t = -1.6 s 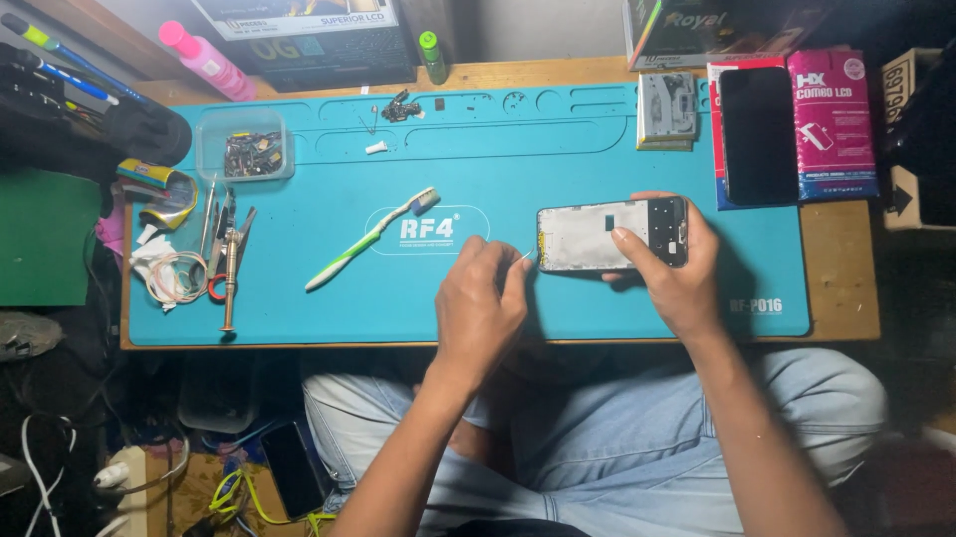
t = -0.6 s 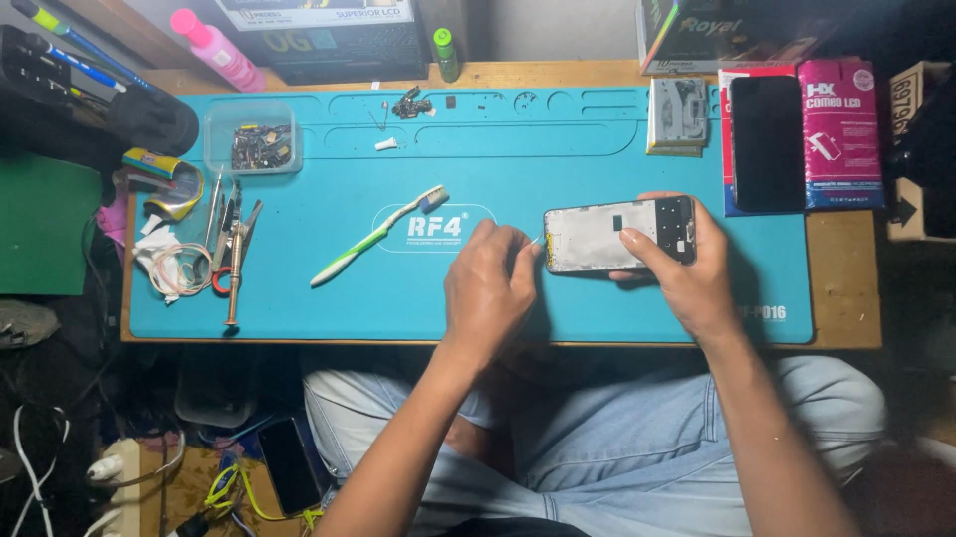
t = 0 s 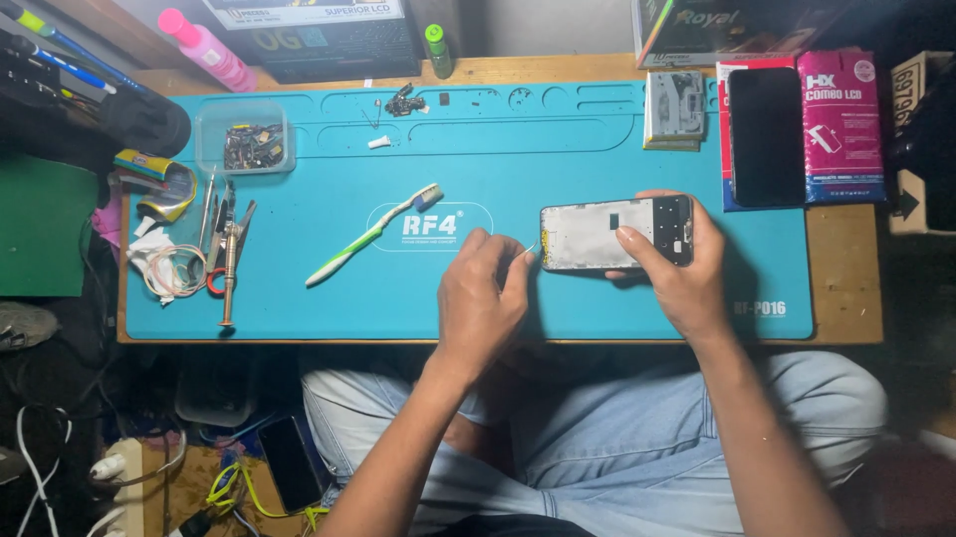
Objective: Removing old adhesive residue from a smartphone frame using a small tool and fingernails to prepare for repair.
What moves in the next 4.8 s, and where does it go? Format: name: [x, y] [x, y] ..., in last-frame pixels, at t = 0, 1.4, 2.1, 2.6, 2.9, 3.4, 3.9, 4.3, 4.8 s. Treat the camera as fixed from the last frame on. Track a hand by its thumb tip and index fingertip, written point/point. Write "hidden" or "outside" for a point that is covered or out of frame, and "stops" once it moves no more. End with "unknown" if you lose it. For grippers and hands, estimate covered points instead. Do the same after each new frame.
curved metal tweezers: [527, 251] [526, 221] [526, 223] [528, 225] [527, 226] [532, 211] [528, 229] [533, 223] [532, 222]
left hand: [525, 258]/[520, 263] [524, 229]/[518, 237] [524, 230]/[518, 238] [525, 232]/[517, 238] [526, 232]/[518, 236] [531, 215]/[519, 225] [523, 234]/[516, 243] stops

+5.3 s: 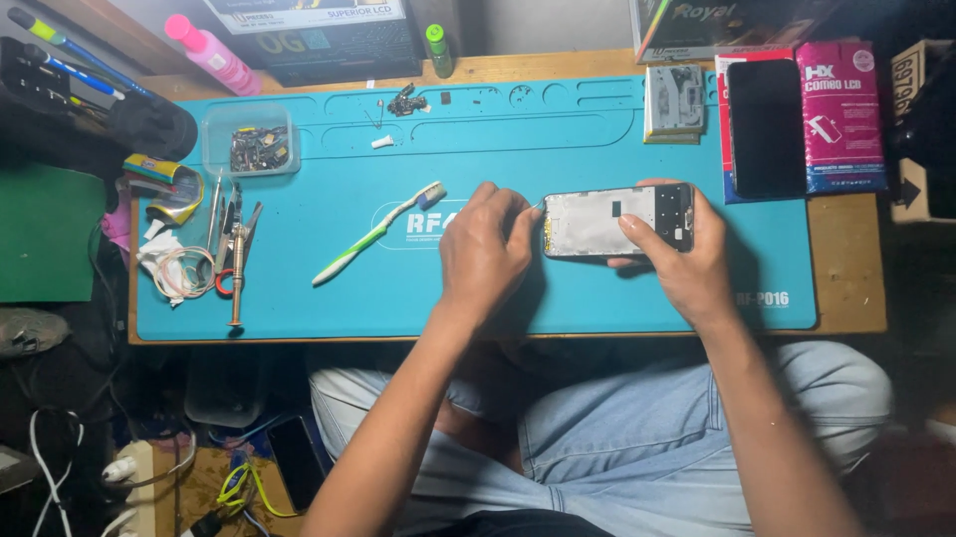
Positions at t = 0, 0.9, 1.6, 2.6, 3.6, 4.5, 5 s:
smartphone frame with silver plate: [618, 221] [617, 222] [616, 224] [606, 242] stops
curved metal tweezers: [535, 209] [533, 209] [531, 235] [536, 245] [503, 263] [516, 254] [516, 256]
left hand: [529, 214]/[521, 220] [529, 215]/[522, 222] [525, 241]/[518, 246] [530, 253]/[519, 251] [512, 266]/[502, 267] stops
right hand: [625, 218]/[640, 188] [624, 218]/[639, 188] [624, 221]/[640, 190] [608, 243]/[626, 206] [612, 233]/[636, 191] [610, 234]/[632, 205] [612, 234]/[634, 204]

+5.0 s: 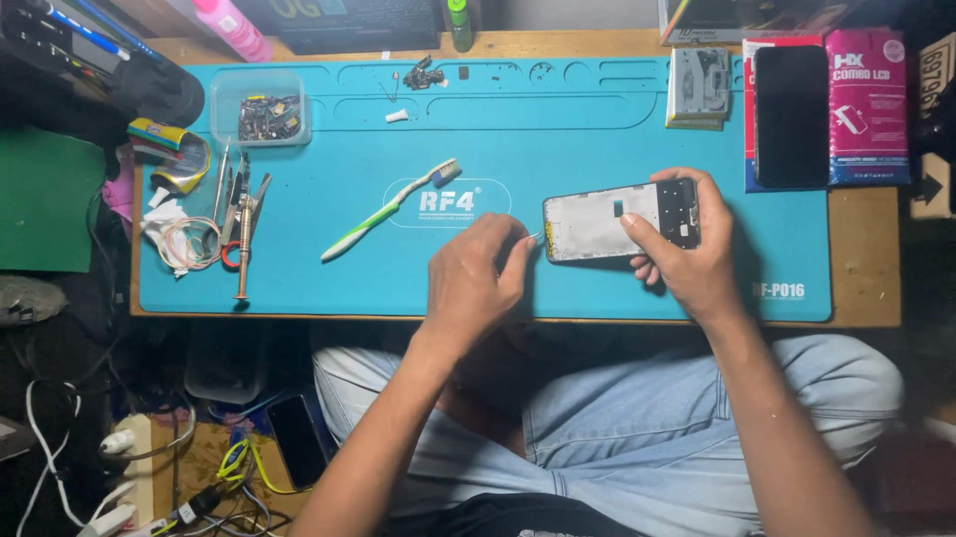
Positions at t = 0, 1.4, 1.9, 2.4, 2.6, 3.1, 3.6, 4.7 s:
curved metal tweezers: [532, 236] [508, 222] [525, 212] [526, 220] [522, 212] [519, 213] [526, 217] [534, 231]
left hand: [528, 243]/[521, 242] [535, 224]/[515, 229] [541, 218]/[551, 224] [543, 228]/[550, 225] [539, 216]/[547, 230] [532, 216]/[540, 238] [543, 219]/[539, 230] [523, 235]/[521, 242]

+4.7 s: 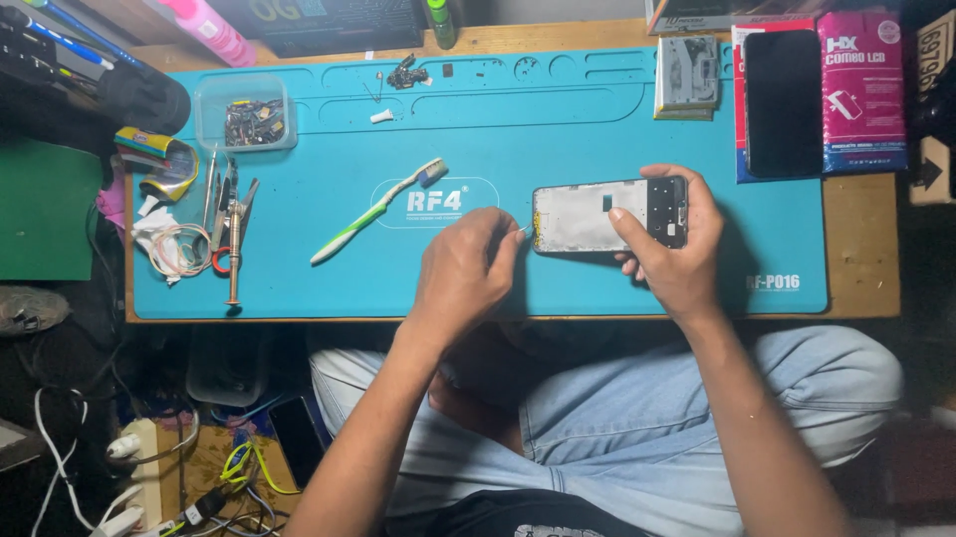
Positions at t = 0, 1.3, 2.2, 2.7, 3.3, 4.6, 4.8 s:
curved metal tweezers: [523, 230] [521, 232] [522, 252] [506, 249] [508, 244] [524, 225] [524, 228]
left hand: [512, 233]/[510, 240] [516, 235]/[510, 238] [518, 258]/[510, 259] [511, 252]/[507, 255] [510, 247]/[508, 249] [518, 229]/[514, 234] [518, 232]/[512, 237]

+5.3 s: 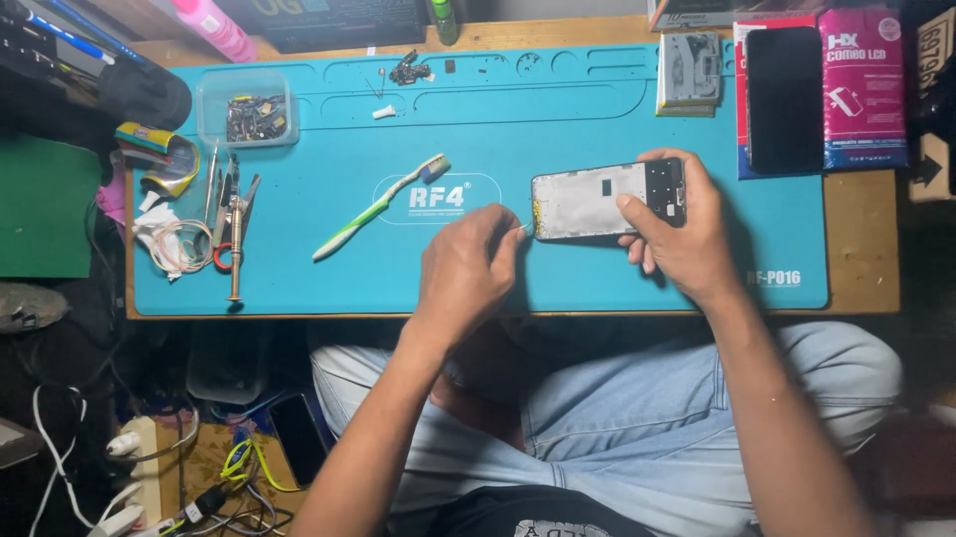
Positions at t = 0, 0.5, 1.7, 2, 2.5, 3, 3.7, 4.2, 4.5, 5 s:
curved metal tweezers: [520, 228] [519, 221] [521, 207] [521, 194] [519, 204] [517, 197] [521, 187] [517, 199] [521, 199] [520, 186]
left hand: [516, 232]/[511, 235] [516, 227]/[510, 230] [517, 213]/[511, 215] [518, 202]/[510, 202] [514, 210]/[508, 214] [512, 204]/[507, 210] [512, 193]/[509, 201] [512, 203]/[507, 212] [515, 203]/[508, 212] [514, 192]/[507, 200]

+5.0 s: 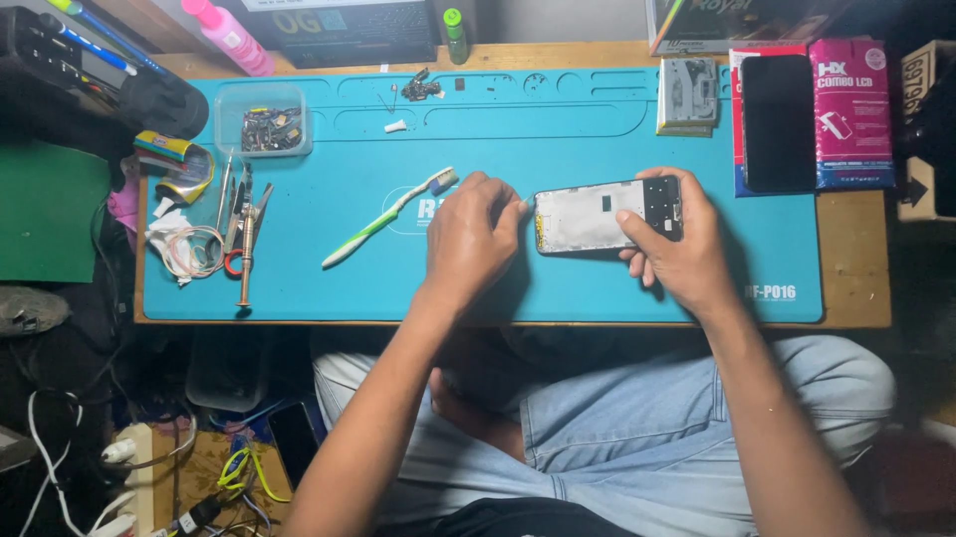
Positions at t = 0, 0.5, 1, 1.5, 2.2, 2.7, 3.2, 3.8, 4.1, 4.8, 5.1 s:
curved metal tweezers: [524, 201] [524, 209] [524, 208] [520, 208] [524, 201] [526, 223] [525, 204] [524, 229] [525, 214] [525, 229] [526, 218]
left hand: [518, 207]/[511, 215] [520, 214]/[512, 223] [515, 212]/[512, 223] [515, 213]/[510, 222] [516, 209]/[513, 217] [519, 227]/[513, 234] [521, 210]/[513, 216] [521, 237]/[513, 242] [519, 220]/[512, 224] [520, 235]/[512, 242] [522, 223]/[515, 230]

